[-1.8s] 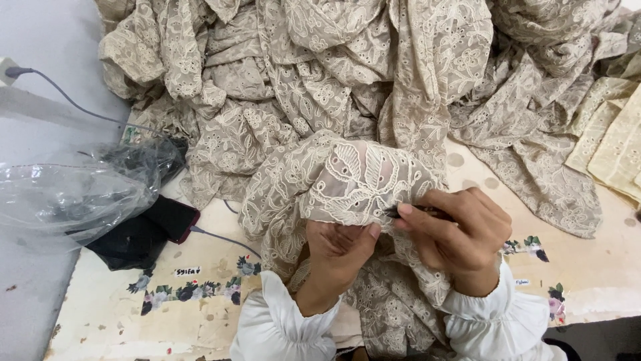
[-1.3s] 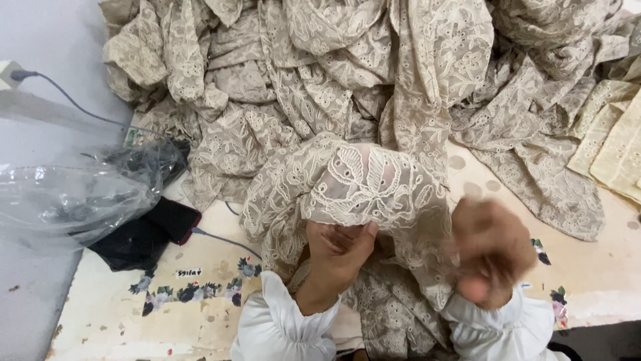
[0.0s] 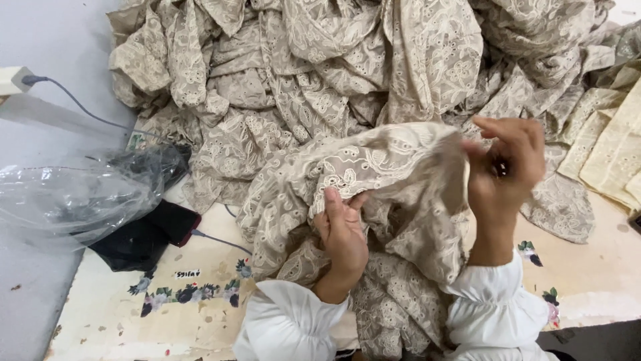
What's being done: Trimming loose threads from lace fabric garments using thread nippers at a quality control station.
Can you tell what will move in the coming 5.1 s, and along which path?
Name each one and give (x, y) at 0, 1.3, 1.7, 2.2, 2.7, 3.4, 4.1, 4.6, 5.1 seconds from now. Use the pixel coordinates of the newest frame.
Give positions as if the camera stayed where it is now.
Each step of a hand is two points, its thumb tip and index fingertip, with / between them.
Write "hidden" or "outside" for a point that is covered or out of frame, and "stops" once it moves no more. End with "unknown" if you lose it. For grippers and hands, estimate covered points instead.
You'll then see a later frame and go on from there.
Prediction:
beige lace garment: (371, 216) (380, 214) (372, 211) (365, 212) (354, 213) (339, 206) (353, 207) (358, 209) (353, 206)
black thread nippers: (500, 168) (477, 190) (470, 177) (475, 165) (424, 203) (390, 209) (470, 212) (452, 197) (413, 195)
left hand: (331, 200)/(342, 229) (332, 211)/(353, 234) (340, 181)/(348, 179) (354, 198)/(351, 184) (327, 212)/(348, 198) (348, 203)/(343, 201) (367, 215)/(371, 213) (375, 230)/(384, 227) (367, 225)/(370, 207)
right hand: (466, 147)/(475, 144) (434, 182)/(447, 147) (432, 164)/(439, 160) (437, 142)/(443, 134) (410, 231)/(411, 198) (375, 215)/(386, 210) (432, 203)/(425, 206) (420, 189)/(415, 198) (399, 198)/(412, 188)

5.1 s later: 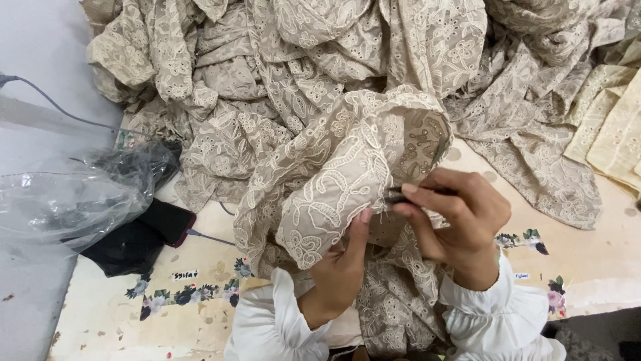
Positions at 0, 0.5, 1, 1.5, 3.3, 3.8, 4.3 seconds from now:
beige lace garment: (351, 206) (348, 205) (342, 207) (343, 205) (365, 210) (364, 213) (359, 209)
black thread nippers: (416, 195) (426, 233) (410, 199) (412, 218) (490, 205) (539, 264) (414, 232)
left hand: (366, 226)/(369, 205) (371, 223)/(376, 238) (361, 220)/(358, 206) (360, 225)/(361, 215) (330, 240)/(328, 252) (348, 225)/(346, 217) (370, 223)/(361, 211)
right hand: (400, 198)/(414, 187) (403, 204)/(395, 210) (392, 204)/(401, 195) (396, 220)/(406, 204) (460, 212)/(453, 188) (466, 234)/(467, 257) (381, 212)/(387, 205)

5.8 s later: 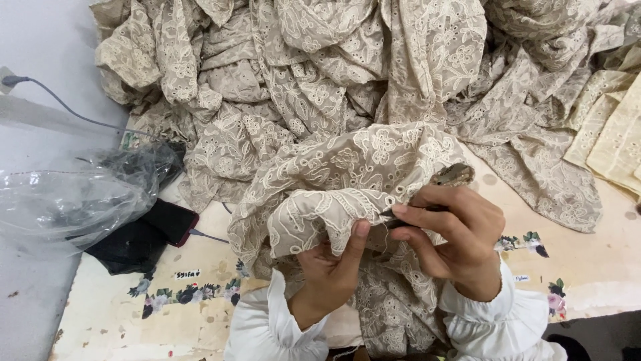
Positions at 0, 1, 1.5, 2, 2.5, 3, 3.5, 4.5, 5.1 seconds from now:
beige lace garment: (356, 211) (358, 228) (365, 231) (356, 220) (365, 221) (362, 221) (357, 236) (353, 232) (358, 234)
black thread nippers: (411, 214) (451, 186) (401, 225) (437, 199) (425, 197) (439, 206) (407, 197) (457, 172) (397, 221)
left hand: (366, 230)/(364, 235) (332, 200)/(330, 201) (346, 201)/(347, 207) (311, 229)/(294, 185) (342, 204)/(284, 183) (345, 208)/(281, 186) (335, 185)/(332, 184) (352, 209)/(343, 198) (362, 208)/(352, 213)
right hand: (392, 229)/(401, 208) (415, 185)/(416, 191) (378, 197)/(378, 196) (408, 238)/(404, 191) (404, 208)/(412, 199) (403, 218)/(413, 207) (385, 197)/(370, 188) (424, 186)/(422, 197) (368, 194)/(370, 197)

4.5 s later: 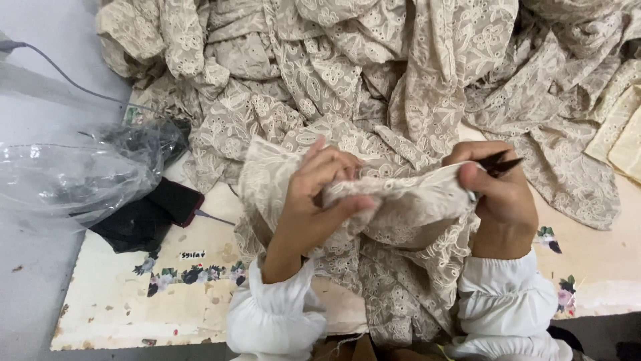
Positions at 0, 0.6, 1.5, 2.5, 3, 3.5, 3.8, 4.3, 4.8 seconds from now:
beige lace garment: (376, 226) (380, 227) (382, 221) (376, 213) (381, 224) (390, 215) (388, 217) (375, 212) (374, 210)
black thread nippers: (496, 164) (423, 215) (458, 184) (446, 194) (432, 209) (489, 165) (463, 216) (486, 208) (433, 182)
left hand: (379, 201)/(366, 188) (386, 200)/(374, 205) (366, 180)/(362, 151) (367, 190)/(331, 147) (386, 211)/(362, 154) (391, 191)/(352, 157) (380, 184)/(363, 162) (355, 178)/(334, 150) (361, 183)/(320, 149)
right hand: (457, 179)/(452, 190) (391, 184)/(393, 187) (421, 193)/(416, 199) (407, 193)/(401, 170) (408, 211)/(396, 213) (435, 158)/(441, 158) (411, 205)/(410, 197) (452, 252)/(441, 217) (423, 187)/(424, 184)

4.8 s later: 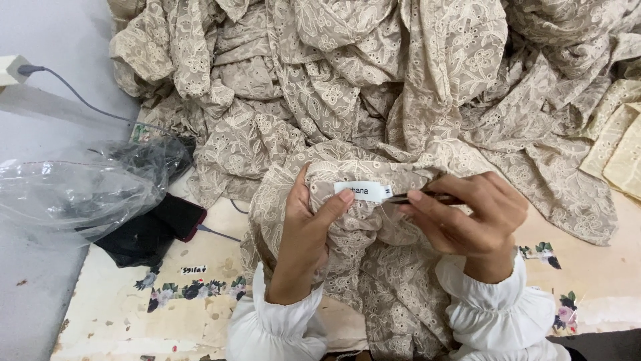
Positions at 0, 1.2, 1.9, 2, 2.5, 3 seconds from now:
beige lace garment: (366, 226) (367, 225) (381, 230) (379, 228) (381, 206) (379, 257)
black thread nippers: (421, 199) (434, 179) (505, 164) (534, 171) (551, 178) (565, 184)
left hand: (351, 199)/(315, 167) (356, 177)/(364, 191) (387, 194)/(389, 194) (381, 194)/(385, 195) (327, 166)/(309, 129) (258, 203)/(214, 180)
right hand: (411, 204)/(411, 200) (403, 191)/(393, 178) (461, 153)/(457, 168) (488, 154)/(482, 178) outside (518, 152)/(527, 140)

